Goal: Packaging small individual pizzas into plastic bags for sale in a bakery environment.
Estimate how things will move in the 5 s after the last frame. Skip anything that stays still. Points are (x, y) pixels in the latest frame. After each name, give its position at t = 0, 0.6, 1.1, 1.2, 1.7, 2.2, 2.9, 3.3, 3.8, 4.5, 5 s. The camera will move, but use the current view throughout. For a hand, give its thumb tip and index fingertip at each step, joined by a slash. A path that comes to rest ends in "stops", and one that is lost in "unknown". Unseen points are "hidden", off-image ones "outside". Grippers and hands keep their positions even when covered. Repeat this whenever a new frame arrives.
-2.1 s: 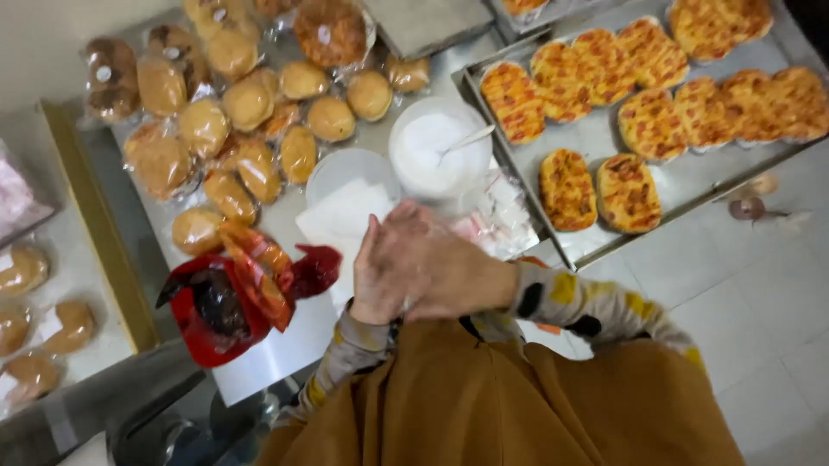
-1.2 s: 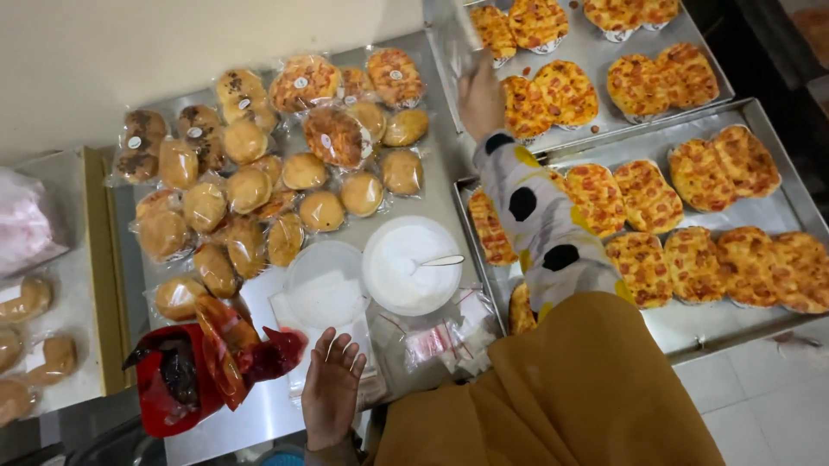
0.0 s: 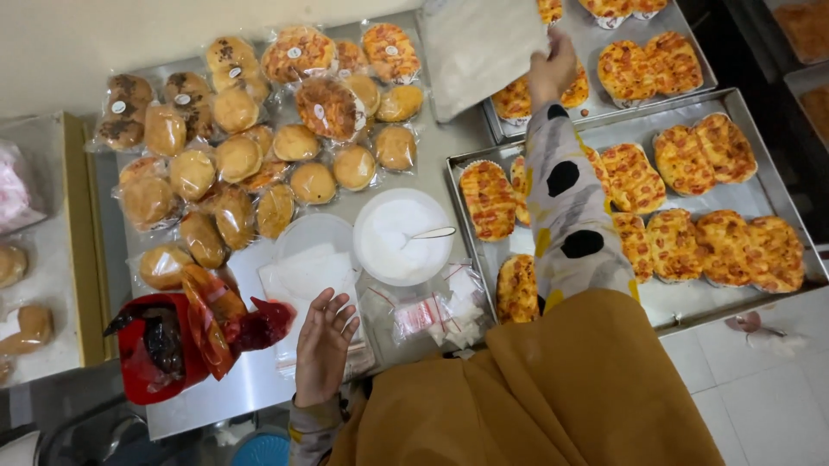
small metal tray: (482, 49) (409, 61) (421, 107) (421, 107) hidden hidden hidden hidden hidden hidden hidden
stack of clear plastic bags: (320, 315) (320, 315) (320, 315) (320, 315) (320, 315) (320, 315) (320, 315) (320, 315) (320, 315) (306, 319) (257, 310)
left hand: (318, 313)/(332, 293) (291, 320)/(308, 285) (261, 289)/(322, 233) (232, 330)/(309, 263) (389, 291)/(406, 285) (335, 327)/(376, 315) (320, 381)/(311, 362) (330, 378)/(316, 360) (314, 357)/(318, 349) (308, 366)/(309, 361) (150, 357)/(159, 339)
right hand: (542, 54)/(550, 27) (390, 128)/(370, 87) (359, 129)/(345, 112) (384, 144)/(376, 117) (526, 231)/(532, 250) (345, 409)/(325, 372) (333, 328)/(337, 330) (345, 345)/(346, 339) (343, 373)/(345, 370) (330, 387)/(332, 358) (363, 332)/(368, 310)

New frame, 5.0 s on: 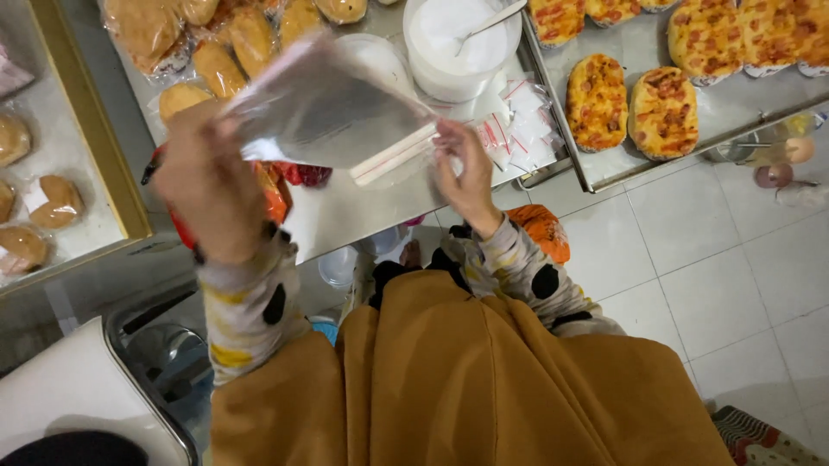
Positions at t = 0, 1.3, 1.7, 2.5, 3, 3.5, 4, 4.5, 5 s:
round translucent plastic lid: (363, 75) (457, 17) (433, 21) stops
stack of clear plastic bags: (324, 106) (352, 196) (396, 198) (400, 209) (406, 226) (431, 228) (458, 269) (466, 262) (449, 297)
left hand: (227, 126)/(228, 115) (270, 221)/(284, 220) (341, 178)/(330, 150) (375, 178)/(360, 160) (361, 178)/(352, 181) (366, 205)/(366, 206) (389, 289)/(385, 273) (407, 289)/(381, 255) (412, 307)/(394, 293)
right hand: (434, 149)/(439, 117) (513, 20)/(527, 10) (396, 174)/(402, 167) (412, 196)/(415, 196) (410, 208)/(421, 207) (419, 199)/(442, 201) (425, 235)/(455, 235) (437, 223)/(454, 238) (394, 268)/(409, 268)

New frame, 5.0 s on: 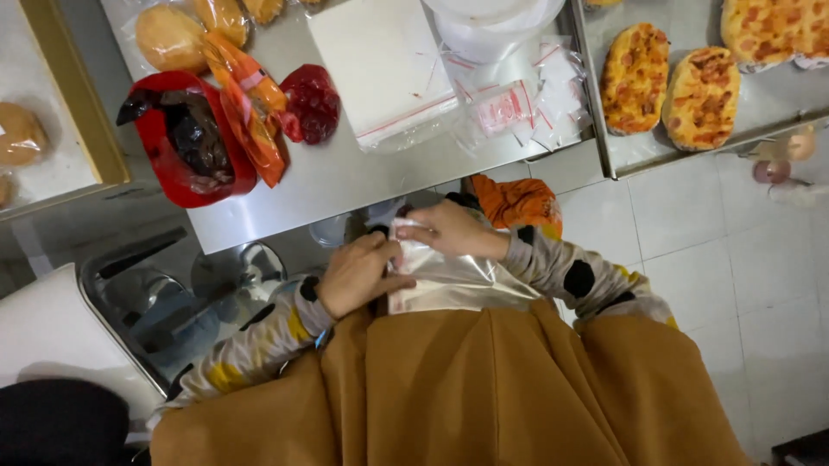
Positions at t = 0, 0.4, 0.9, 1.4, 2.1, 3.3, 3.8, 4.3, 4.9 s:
stack of clear plastic bags: (453, 272) (450, 244) (454, 229) (447, 266) (447, 262) (403, 164) (388, 184) (388, 189) (384, 194)
left hand: (413, 280)/(394, 263) (416, 261)/(403, 240) (432, 242)/(406, 205) (436, 296)/(406, 270) (438, 310)/(400, 287) (362, 149)/(368, 149) (364, 154)/(372, 151) (363, 154)/(375, 159) (377, 185)/(375, 151)
right hand: (397, 237)/(413, 237) (429, 191)/(440, 201) (434, 167)/(456, 188) (407, 208)/(413, 225) (400, 207)/(412, 226) (382, 175)/(395, 151) (379, 170)/(385, 170) (376, 170)/(388, 155) (398, 166)/(395, 165)

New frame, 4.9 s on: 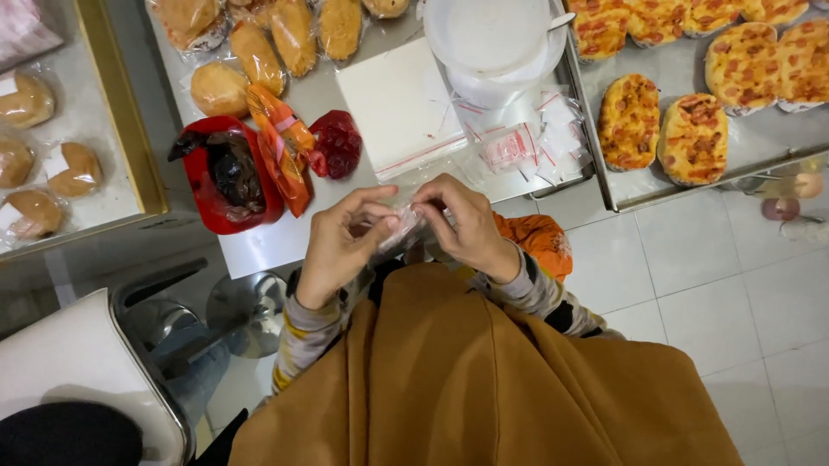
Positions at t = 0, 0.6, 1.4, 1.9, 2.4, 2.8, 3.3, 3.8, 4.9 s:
stack of clear plastic bags: (404, 227) (406, 222) (428, 204) (429, 202) (436, 224) (412, 226) (388, 130) (386, 149) (399, 141)
left hand: (398, 219)/(397, 189) (396, 207)/(390, 192) (390, 200)/(388, 209) (394, 197)/(391, 205) (429, 218)/(420, 208) (376, 218)/(379, 214) (332, 136)/(335, 136) (366, 215)/(332, 217) (383, 208)/(365, 182)
right hand: (416, 202)/(413, 202) (397, 233)/(419, 215) (474, 165)/(469, 167) (451, 163)/(455, 162) (448, 176)/(446, 174) (567, 110)/(573, 100) (548, 122)/(570, 109) (534, 126)/(597, 100) (393, 197)/(390, 195)

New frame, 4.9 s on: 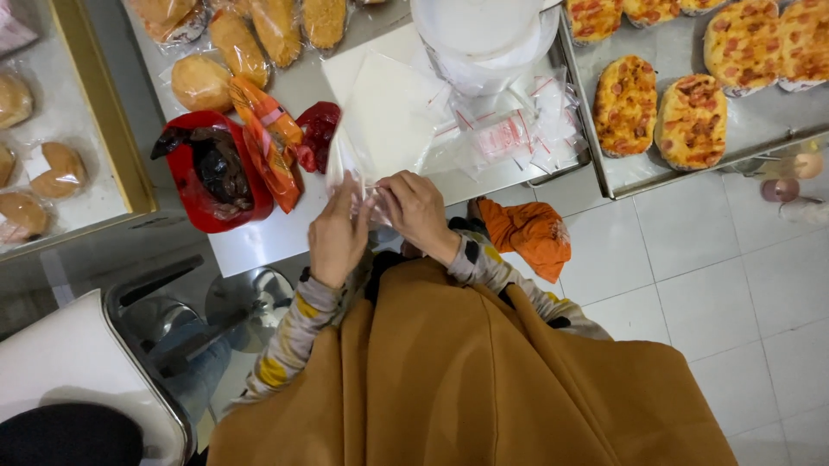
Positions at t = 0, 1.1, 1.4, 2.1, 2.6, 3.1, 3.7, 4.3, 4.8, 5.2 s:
stack of clear plastic bags: (386, 132) (382, 134) (386, 134) (388, 136) (402, 162) stops
single clear plastic bag: hidden hidden (386, 144) (388, 178) (418, 137) (366, 76) (351, 66) (370, 110) (388, 122) (388, 129)
left hand: (370, 202)/(351, 175) (390, 215)/(398, 203) (403, 200)/(398, 212) (396, 234)/(396, 236) (321, 109)/(312, 91) (327, 89)/(336, 65) (308, 23)/(350, 49) (329, 50)/(338, 98) (347, 76)/(365, 61) (344, 74)/(357, 62)
right hand: (381, 190)/(378, 188) (404, 176)/(399, 161) (435, 163)/(434, 145) (430, 161)/(421, 144) (477, 147)/(482, 131) (415, 77)/outside (333, 94)/(344, 65) (352, 97)/(355, 89) (384, 109)/(411, 3) (403, 104)/(392, 39)

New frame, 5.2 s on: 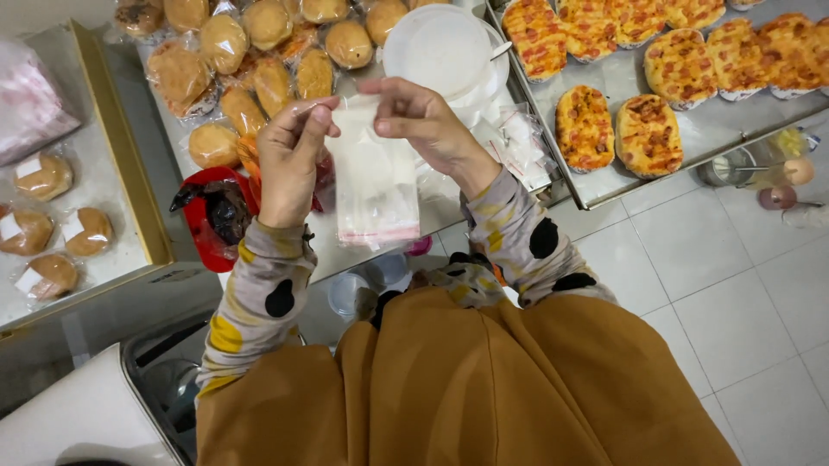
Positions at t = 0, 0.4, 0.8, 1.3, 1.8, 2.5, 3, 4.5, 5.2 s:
single clear plastic bag: (365, 153) (361, 156) (386, 215) (368, 189) (369, 200) (408, 196) (439, 126) hidden outside
left hand: (323, 110)/(334, 101) (304, 99)/(318, 90) (338, 110)/(347, 103) (352, 143)/(366, 133) (437, 245)/(436, 225) (368, 163)/(361, 129) (360, 91)/(368, 77) unknown
right hand: (376, 131)/(363, 82) (394, 109)/(386, 129) (357, 184)/(355, 177) (366, 196)/(369, 189) (340, 239)/(322, 190) (384, 194)/(373, 173) (562, 190)/(561, 162) outside outside

